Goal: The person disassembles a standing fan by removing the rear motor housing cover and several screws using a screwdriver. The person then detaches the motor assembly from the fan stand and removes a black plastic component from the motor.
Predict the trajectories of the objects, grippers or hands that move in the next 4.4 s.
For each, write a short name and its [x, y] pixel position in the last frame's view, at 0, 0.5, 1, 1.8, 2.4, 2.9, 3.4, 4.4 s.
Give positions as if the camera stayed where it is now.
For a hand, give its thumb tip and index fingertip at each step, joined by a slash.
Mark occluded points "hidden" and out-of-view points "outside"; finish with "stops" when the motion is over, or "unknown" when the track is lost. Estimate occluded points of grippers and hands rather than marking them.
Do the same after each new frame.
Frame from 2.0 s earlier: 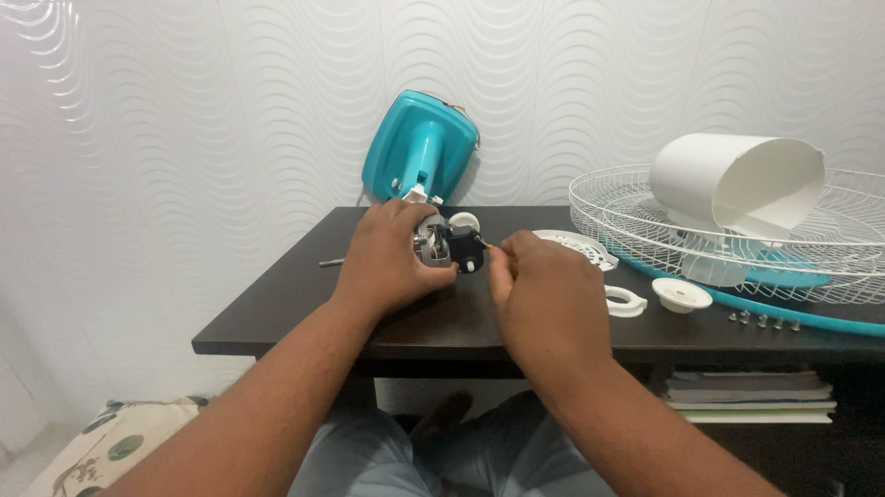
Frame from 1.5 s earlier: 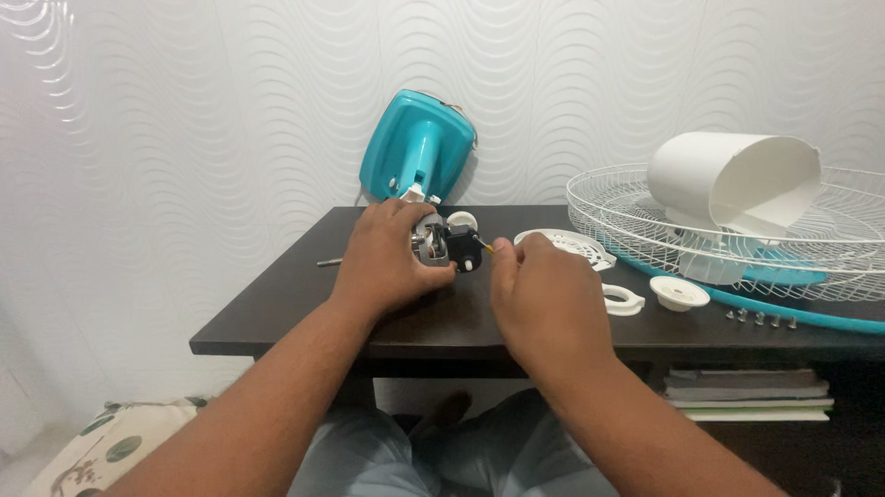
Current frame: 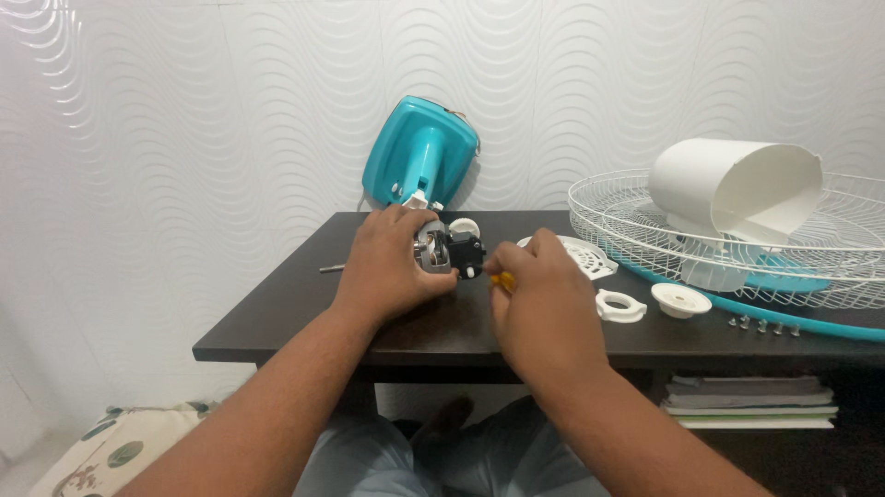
fan motor with teal stand: [433, 247] [432, 248] [437, 254] [447, 254] [451, 254] [433, 258] [434, 256] [449, 240]
yellow screwdriver: [503, 279] [506, 267] [520, 274] [519, 279] [525, 285] [537, 276] hidden hidden
left hand: [453, 274]/[433, 214] [456, 277]/[433, 219] [455, 277]/[458, 223] [471, 278]/[483, 234] [457, 283]/[453, 204] [339, 203]/[301, 196] [349, 227]/[351, 244] [412, 213]/[402, 212]
right hand: [492, 275]/[500, 261] [489, 273]/[520, 301] [523, 270]/[524, 278] [518, 281]/[523, 266] [521, 286]/[523, 271] [529, 286]/[527, 264] [488, 256]/[498, 247] [504, 234]/[503, 259]

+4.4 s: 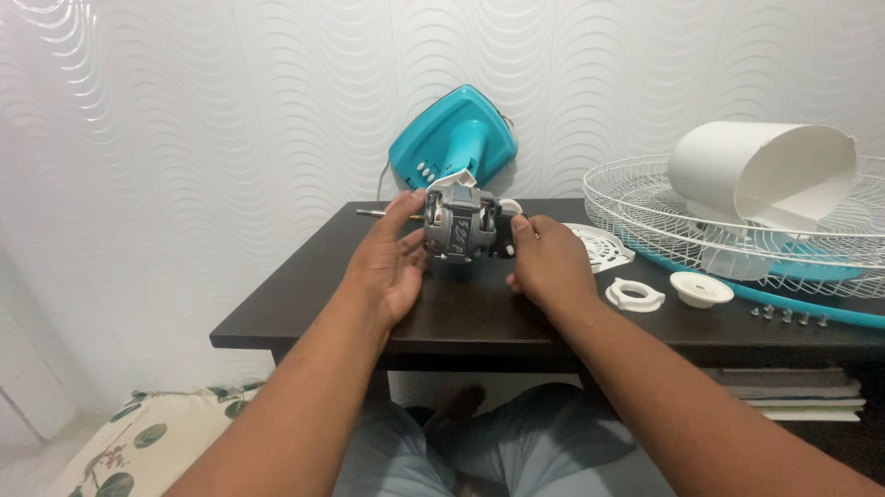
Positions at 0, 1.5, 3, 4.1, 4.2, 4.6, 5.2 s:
fan motor with teal stand: [459, 224] [415, 235] stops
yellow screwdriver: hidden [498, 234] [499, 247] [489, 245] [504, 252] stops
left hand: [421, 196]/[412, 196] [369, 200]/[383, 195] stops
right hand: [515, 218]/[515, 243] [505, 233]/[505, 240] [519, 243]/[500, 254] [498, 248]/[507, 255] [495, 254]/[506, 249] [500, 247]/[507, 252] [498, 255]/[500, 243]

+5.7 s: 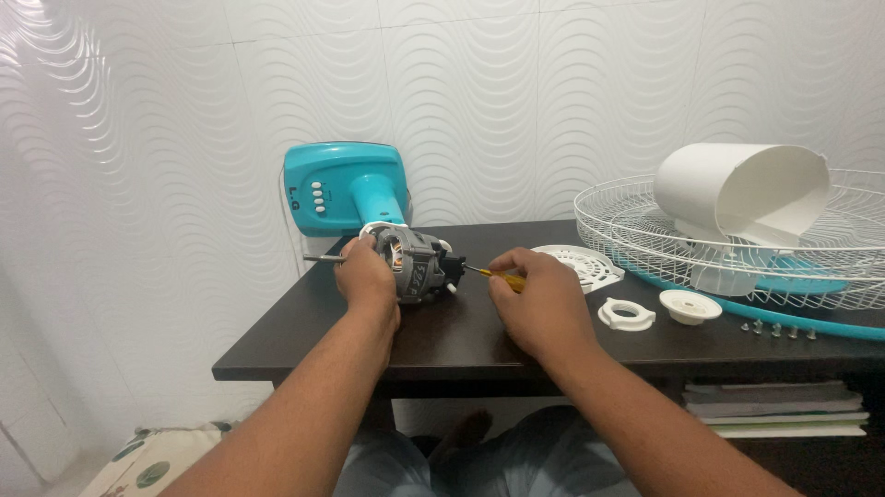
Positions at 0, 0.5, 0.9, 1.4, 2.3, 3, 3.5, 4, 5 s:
yellow screwdriver: [501, 277] [485, 275] [493, 282] [498, 282] [495, 292] [494, 300] stops
left hand: [366, 240]/[376, 233] [365, 238]/[377, 231] [366, 237]/[376, 229] [368, 239]/[381, 230] [372, 235]/[388, 230] [375, 236]/[393, 239] stops
right hand: [495, 280]/[498, 267] [492, 273]/[494, 283] [482, 282]/[498, 270] [488, 279]/[502, 279] [486, 297]/[508, 275] [467, 266]/[481, 272] [482, 251]/[492, 252] [774, 244]/[789, 222] [829, 332]/[826, 336]

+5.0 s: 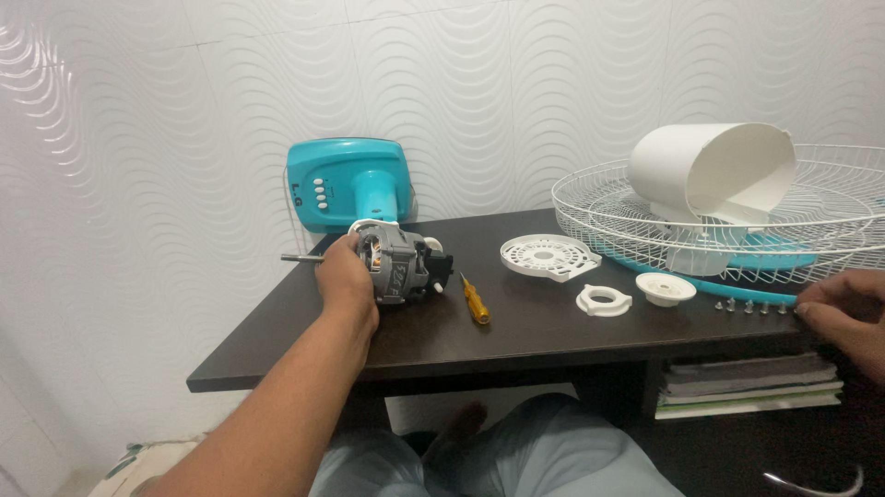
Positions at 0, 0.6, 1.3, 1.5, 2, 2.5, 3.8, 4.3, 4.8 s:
fan motor with teal stand: [393, 264] [392, 264] [392, 262] [394, 264] [392, 262] [383, 262] [363, 255] stops
yellow screwdriver: [474, 300] [474, 300] [474, 300] [474, 300] [462, 300] [452, 312] [425, 291] stops
left hand: [352, 236]/[369, 237] [351, 235]/[367, 236] [351, 235]/[368, 238] [350, 233]/[368, 237] [347, 238]/[366, 233] [341, 238]/[355, 236] [319, 248]/[337, 230] stops
right hand: [803, 306]/[800, 310] [816, 307]/[811, 312] [582, 337]/[592, 328] [527, 287]/[540, 277] [459, 304]/[476, 284] [448, 313]/[458, 305] [434, 305]/[426, 308] stops

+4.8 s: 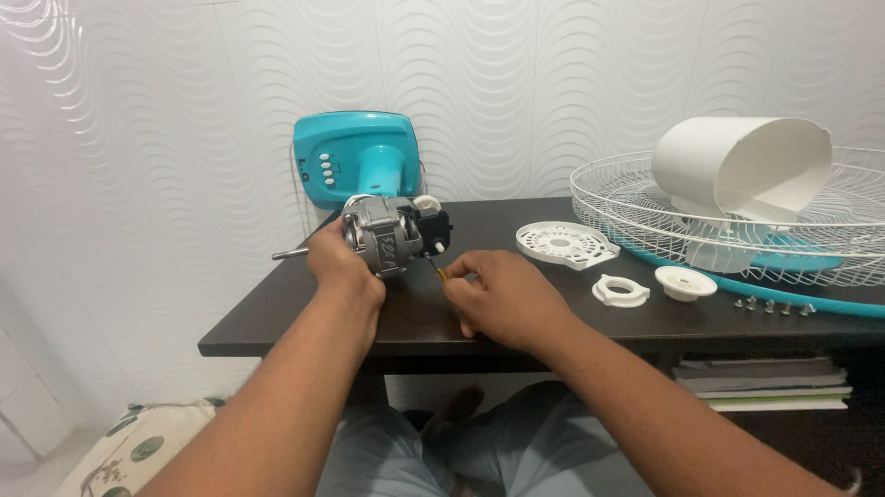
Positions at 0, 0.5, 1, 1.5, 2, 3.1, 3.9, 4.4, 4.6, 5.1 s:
yellow screwdriver: [442, 276] [443, 275] [452, 276] [452, 287] [448, 278] [464, 281] [456, 278] stops
right hand: [451, 285]/[448, 287] [451, 287]/[452, 285] [454, 293]/[459, 294] [443, 297]/[465, 297] [454, 287]/[465, 292] [454, 289]/[471, 275] [459, 287]/[464, 281] stops

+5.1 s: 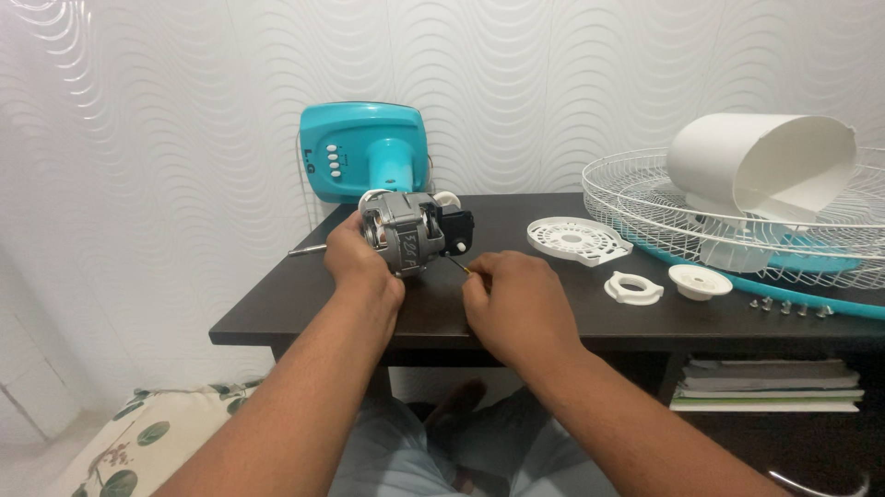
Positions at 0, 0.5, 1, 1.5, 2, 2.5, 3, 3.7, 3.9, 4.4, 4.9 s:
yellow screwdriver: [469, 271] [458, 265] [461, 265] [456, 263] [469, 273] [476, 274] [476, 278] [474, 276] [475, 279] [488, 280] hidden
right hand: [474, 278]/[473, 271] [463, 272]/[465, 273] [465, 270]/[476, 280] [464, 267]/[474, 276] [464, 271]/[478, 259] [469, 283]/[475, 267] [467, 289]/[474, 271] [463, 279]/[468, 265] [469, 282]/[468, 267] [486, 284]/[477, 275] [440, 268]/[473, 265]

